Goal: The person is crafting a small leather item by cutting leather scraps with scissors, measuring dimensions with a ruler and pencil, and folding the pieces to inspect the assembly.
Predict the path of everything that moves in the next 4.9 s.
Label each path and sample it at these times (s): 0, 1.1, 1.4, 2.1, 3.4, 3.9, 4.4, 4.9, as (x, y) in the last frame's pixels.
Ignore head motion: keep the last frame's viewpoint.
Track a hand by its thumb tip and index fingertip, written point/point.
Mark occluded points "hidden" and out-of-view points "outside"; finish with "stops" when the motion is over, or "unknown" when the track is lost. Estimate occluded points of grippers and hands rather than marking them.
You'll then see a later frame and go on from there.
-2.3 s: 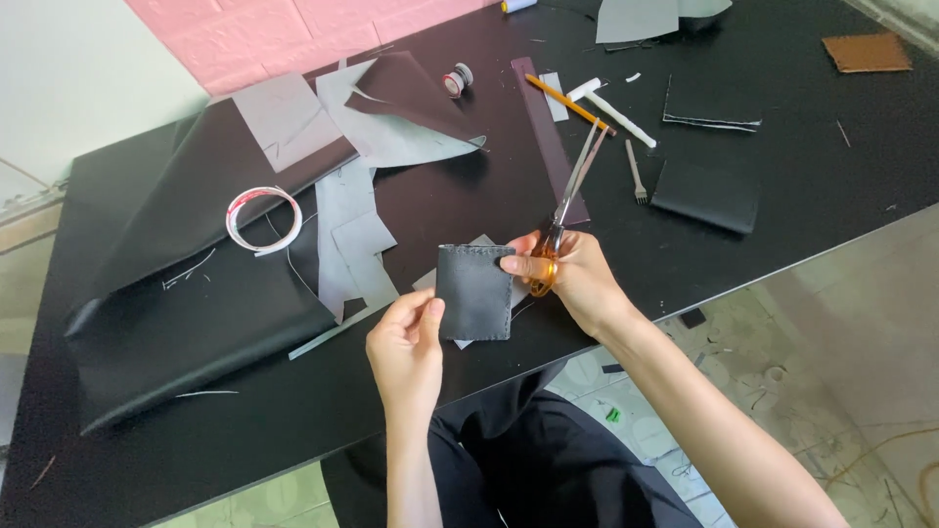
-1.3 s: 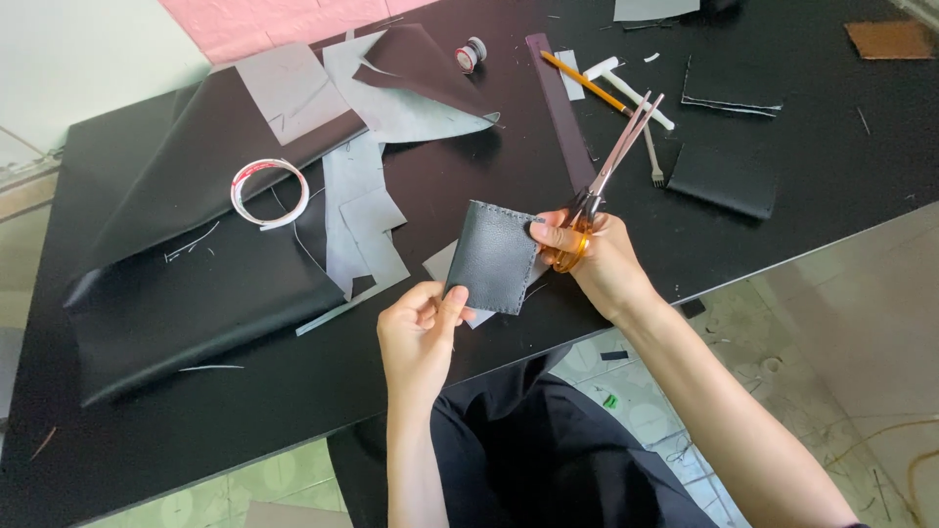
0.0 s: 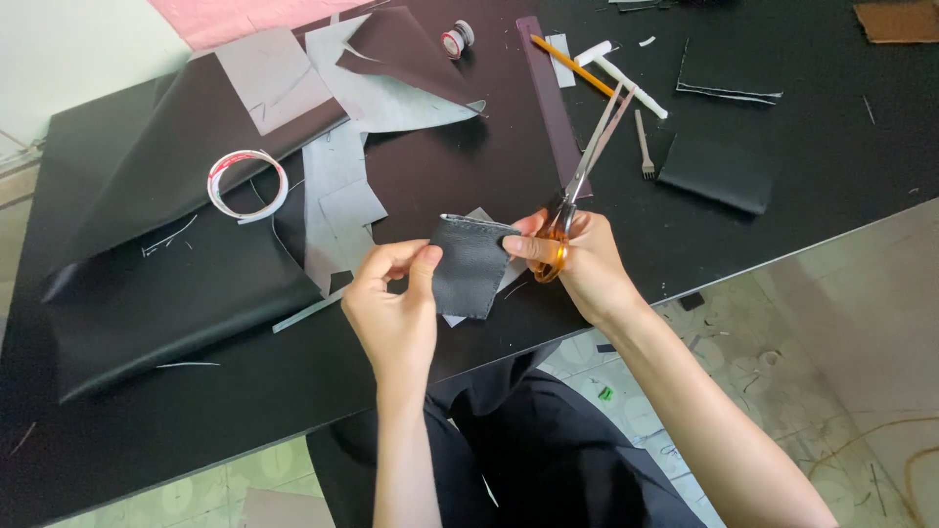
black stitched leather wallet: (469, 267) (493, 294) (485, 304) (486, 269) (473, 268) (469, 272) (478, 275) (489, 255)
orange-handled scissors: (572, 192) (571, 201) (558, 212) (560, 175) (527, 194) (522, 200) (557, 242) (588, 192)
left hand: (437, 242)/(433, 243) (462, 280)/(456, 263) (452, 280)/(445, 268) (418, 258)/(430, 231) (420, 269)/(410, 230) (410, 261)/(414, 244) (434, 260)/(435, 251) (446, 295)/(397, 239)
right hand: (506, 237)/(512, 231) (513, 244)/(525, 244) (506, 258)/(516, 254) (504, 217)/(523, 220) (485, 224)/(512, 227) (487, 224)/(499, 227) (517, 254)/(529, 236) (534, 224)/(555, 224)

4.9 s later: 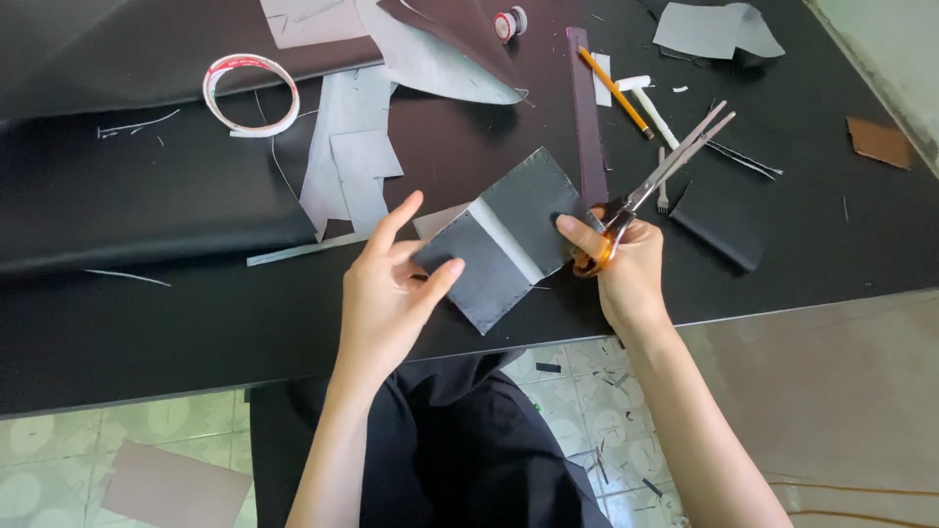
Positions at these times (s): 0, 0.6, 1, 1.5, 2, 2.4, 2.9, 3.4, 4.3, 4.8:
black stitched leather wallet: (505, 241) (487, 242) (486, 244) (488, 242) (477, 242) (477, 242) (477, 242) (479, 242) stops
orange-handled scissors: (635, 201) (569, 185) (597, 166) (574, 212) (608, 200) (617, 168) (624, 183) stops
translucent purple ruler: (587, 119) (587, 119) (587, 119) (587, 119) (587, 119) (587, 119) (567, 158) (608, 207) (462, 259) (476, 270)
left hand: (462, 268)/(423, 196) (449, 255)/(413, 198) (437, 257)/(412, 204) (446, 258)/(416, 204) (420, 248)/(403, 207) (418, 244)/(407, 210) (417, 244)/(408, 212) (426, 246)/(415, 216) (459, 256)/(440, 223) (479, 271)/(469, 215)
right hand: (555, 222)/(576, 228) (555, 239)/(582, 205) (586, 207)/(618, 190) (603, 243)/(605, 230) (646, 240)/(654, 235) (581, 218)/(592, 195) (550, 298)/(563, 244) (662, 320)/(669, 326) (517, 280)/(506, 235) (514, 283)/(499, 246)

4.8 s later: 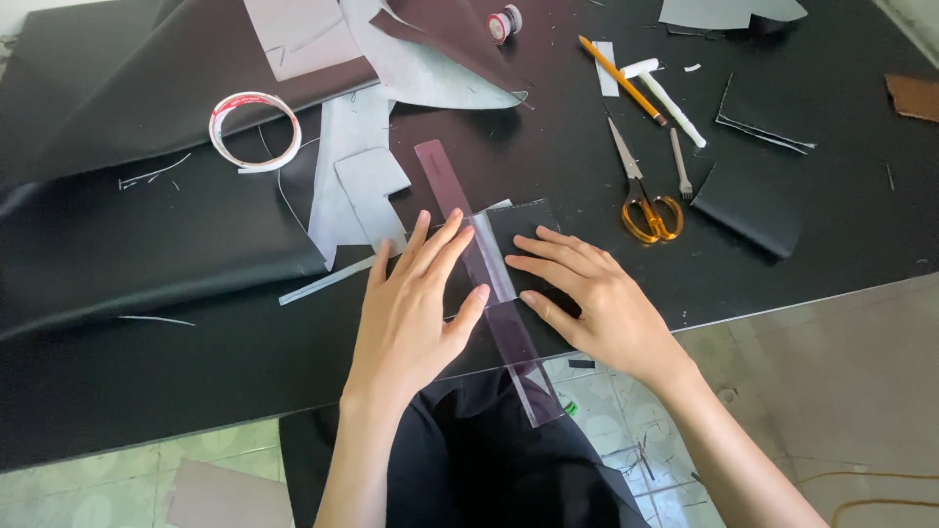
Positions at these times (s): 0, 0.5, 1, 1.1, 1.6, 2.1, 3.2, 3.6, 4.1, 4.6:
orange pencil: (622, 81) (622, 81) (622, 81) (622, 81) (622, 81) (622, 81) (633, 78) (656, 46) (523, 177) (574, 165)
right hand: (525, 298)/(507, 261) (526, 299)/(508, 262) (527, 302)/(510, 261) (528, 298)/(511, 258) (527, 310)/(502, 285) (525, 314)/(502, 288) (663, 107)/(666, 113) (686, 28)/(688, 33) (560, 129)/(539, 119) (540, 169)/(501, 199)

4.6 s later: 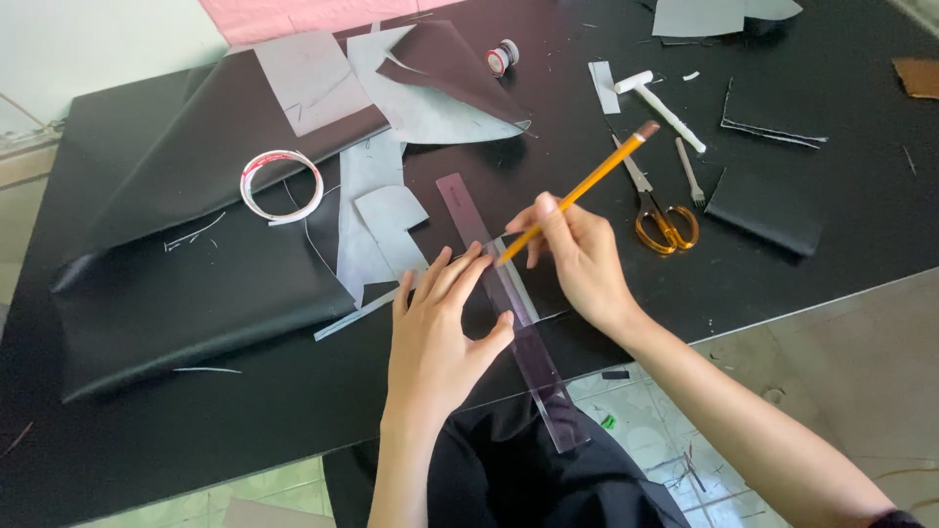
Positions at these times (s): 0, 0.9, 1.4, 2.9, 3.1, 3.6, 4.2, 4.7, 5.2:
translucent purple ruler: (512, 312) (512, 312) (512, 311) (510, 310) (511, 311) (496, 314) (505, 314) (497, 289) (508, 300)
orange pencil: (577, 192) (575, 196) (568, 202) (604, 256) (601, 260) (632, 225) (589, 224) (595, 220) (583, 224)
left hand: (515, 318)/(494, 261) (513, 320)/(494, 263) (514, 320)/(493, 262) (517, 319)/(493, 261) (516, 320)/(494, 262) (496, 321)/(482, 265) (505, 321)/(492, 264) (500, 298)/(476, 250) (515, 311)/(487, 252)
right hand: (546, 196)/(512, 226) (521, 215)/(511, 227) (514, 223)/(507, 229) (547, 282)/(538, 296) (549, 292)/(542, 310) (574, 222)/(546, 228) (531, 228)/(520, 225) (540, 223)/(524, 224) (528, 230)/(515, 231)

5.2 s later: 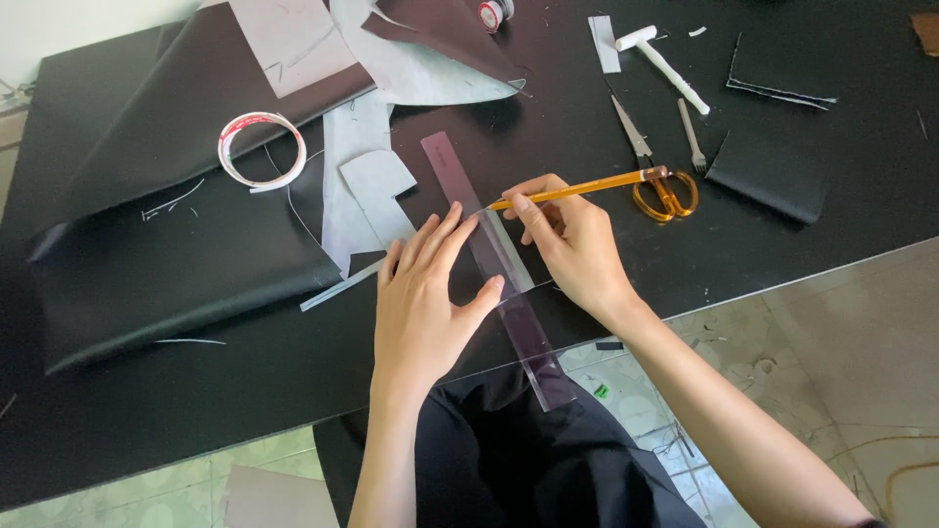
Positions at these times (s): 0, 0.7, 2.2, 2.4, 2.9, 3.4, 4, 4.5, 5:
black stitched leather wallet: (508, 251) (508, 251) (508, 251) (508, 251) (508, 251) (508, 251) (523, 244) (516, 230) (495, 248)
translucent purple ruler: (499, 270) (499, 272) (498, 271) (498, 271) (494, 278) (477, 278) (414, 235) stops
orange pencil: (577, 189) (565, 198) (581, 267) (593, 284) (659, 233) (597, 175) stops
left hand: (505, 282)/(477, 220) (507, 285)/(479, 224) (509, 282)/(479, 222) (508, 284)/(478, 224) (497, 290)/(477, 218) (501, 295)/(477, 216) (480, 257)/(429, 225) (465, 251)/(439, 228) (376, 255)/(445, 244)
right hand: (519, 197)/(506, 198) (512, 207)/(500, 205) (532, 255)/(517, 249) (539, 271)/(523, 269) (595, 210)/(587, 197) (549, 284)/(532, 270) (580, 269)/(567, 256) (578, 239)/(595, 194) (553, 233)/(554, 230)

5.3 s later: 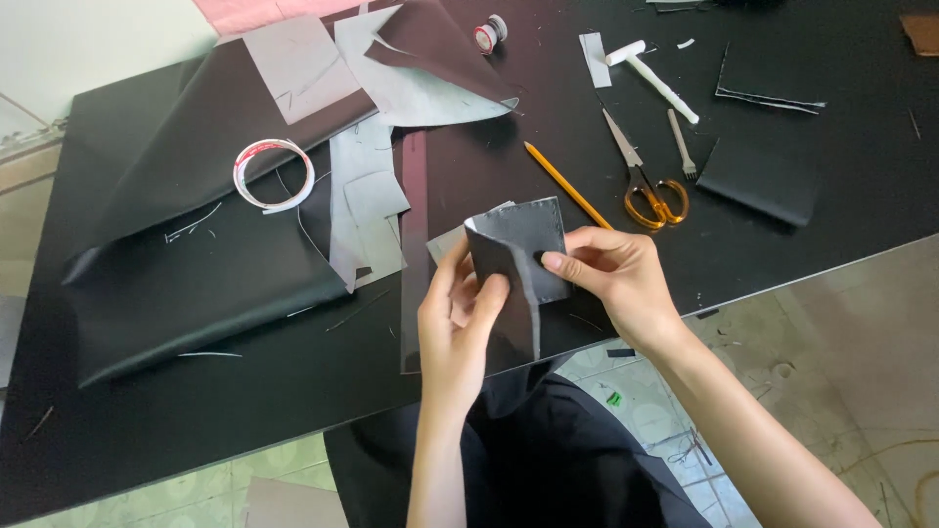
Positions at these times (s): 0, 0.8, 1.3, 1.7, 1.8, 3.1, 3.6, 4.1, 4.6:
black stitched leather wallet: (518, 270) (501, 281) (505, 278) (501, 283) (502, 284) (538, 289) (521, 290) (522, 299) (528, 293)
left hand: (502, 275)/(481, 230) (516, 266)/(478, 253) (478, 266)/(473, 254) (474, 272)/(466, 258) (475, 276)/(466, 262) (516, 304)/(528, 295) (523, 309)/(523, 272) (525, 300)/(535, 292) (538, 301)/(537, 275)
right hand: (540, 258)/(541, 249) (527, 280)/(520, 245) (540, 276)/(530, 255) (536, 281)/(520, 256) (531, 277)/(517, 254) (560, 260)/(548, 255) (559, 263)/(544, 265) (546, 291)/(542, 271) (547, 279)/(550, 272)

